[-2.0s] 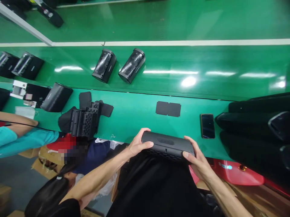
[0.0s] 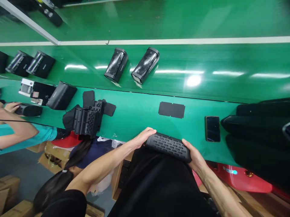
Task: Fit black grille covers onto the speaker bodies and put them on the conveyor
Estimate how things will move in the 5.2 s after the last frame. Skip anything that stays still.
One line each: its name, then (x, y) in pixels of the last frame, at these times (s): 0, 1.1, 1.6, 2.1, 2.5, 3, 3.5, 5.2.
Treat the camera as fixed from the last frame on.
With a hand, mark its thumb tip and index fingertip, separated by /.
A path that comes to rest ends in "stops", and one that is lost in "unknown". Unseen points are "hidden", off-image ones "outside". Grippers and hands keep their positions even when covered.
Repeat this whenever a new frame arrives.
black speaker body with drivers and button panel: (168, 146) hidden hidden (226, 67) (229, 67) (208, 87) (165, 115) (65, 125)
black speaker housing half with grille: (168, 145) hidden hidden (232, 66) (235, 65) (224, 83) (185, 117) (60, 107)
left hand: (155, 132)/(154, 134) (155, 113)/(156, 115) (100, 125)/(100, 125) (106, 115)/(102, 115) (132, 111)/(128, 111) (167, 103)/(162, 99) (159, 115)/(163, 114) (59, 129)/(67, 123)

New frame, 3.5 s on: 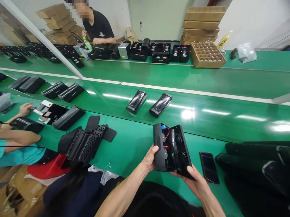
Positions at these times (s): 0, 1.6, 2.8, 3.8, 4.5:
black speaker body with drivers and button panel: (163, 147) (65, 146) (55, 147) (49, 146) (64, 145)
black speaker housing half with grille: (181, 151) (71, 127) (54, 139) (48, 137) (77, 123)
left hand: (157, 146)/(162, 145) (56, 150)/(67, 144) (53, 148)/(57, 148) (53, 146)/(52, 147) (63, 148)/(62, 148)
right hand: (187, 164)/(178, 155) (70, 130)/(78, 127) (60, 139)/(65, 132) (52, 139)/(47, 134) (81, 119)/(86, 121)

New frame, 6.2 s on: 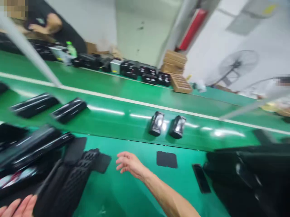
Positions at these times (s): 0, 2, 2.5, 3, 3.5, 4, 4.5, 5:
black perforated grille cover: hidden hidden (35, 183) (34, 182) (176, 203) (178, 199) stops
thin black mesh sheet: (167, 160) (167, 160) (167, 160) (167, 160) (167, 160) (168, 160) (211, 160) (188, 191)

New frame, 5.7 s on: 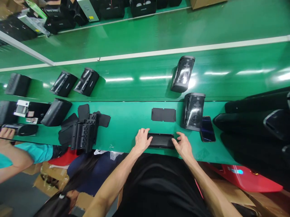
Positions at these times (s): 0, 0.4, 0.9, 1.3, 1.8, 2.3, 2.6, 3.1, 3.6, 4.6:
black perforated grille cover: (161, 141) (162, 142) (163, 143) (164, 144) (165, 144) (166, 145) (165, 146) (165, 144) (165, 141) (160, 125)
thin black mesh sheet: (161, 140) (162, 142) (163, 143) (165, 144) (165, 144) (166, 146) (166, 146) (165, 144) (166, 142) (161, 126)
left hand: (151, 138)/(150, 131) (152, 133)/(151, 135) (152, 139)/(152, 133) (151, 140)/(153, 133) (151, 141)/(152, 132) (152, 146)/(152, 131) (153, 146)/(153, 130) (153, 147)/(152, 128) (150, 145)/(153, 128) (153, 139)/(162, 122)
right hand: (172, 139)/(175, 136) (172, 135)/(177, 138) (176, 139)/(178, 138) (178, 139)/(180, 139) (179, 140)/(181, 139) (181, 142)/(181, 138) (181, 142)/(181, 137) (180, 140)/(180, 135) (181, 138)/(182, 137) (182, 126)/(182, 126)

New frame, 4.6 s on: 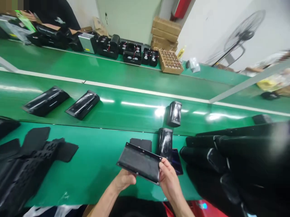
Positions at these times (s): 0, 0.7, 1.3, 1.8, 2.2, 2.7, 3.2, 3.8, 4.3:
glossy black speaker body: (174, 113) (165, 125) (153, 140) (135, 168) (136, 166) (135, 157) (140, 206) (140, 213) (141, 200)
black perforated grille cover: (140, 163) (120, 152) (123, 158) (124, 186) (128, 184) (133, 205) outside outside outside
thin black mesh sheet: (140, 163) (120, 152) (123, 158) hidden hidden hidden hidden hidden hidden
left hand: (131, 181)/(142, 157) (103, 158)/(120, 140) (113, 165)/(129, 143) (117, 186)/(134, 154) (118, 181)/(136, 156) (117, 167)/(129, 151) (115, 207)/(119, 173) outside/(119, 180) (120, 205)/(119, 177)

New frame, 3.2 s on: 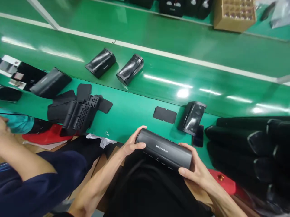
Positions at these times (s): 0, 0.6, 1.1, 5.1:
glossy black speaker body: (164, 149) (167, 153) (167, 148) (218, 62)
black perforated grille cover: (161, 161) (161, 165) (161, 159) (220, 70)
left hand: (145, 144)/(146, 127) (146, 152)/(146, 131) (148, 145)/(146, 129) (85, 121)/(86, 120)
right hand: (180, 165)/(181, 143) (179, 168)/(180, 148) (178, 158)/(182, 142) (214, 91)/(213, 92)

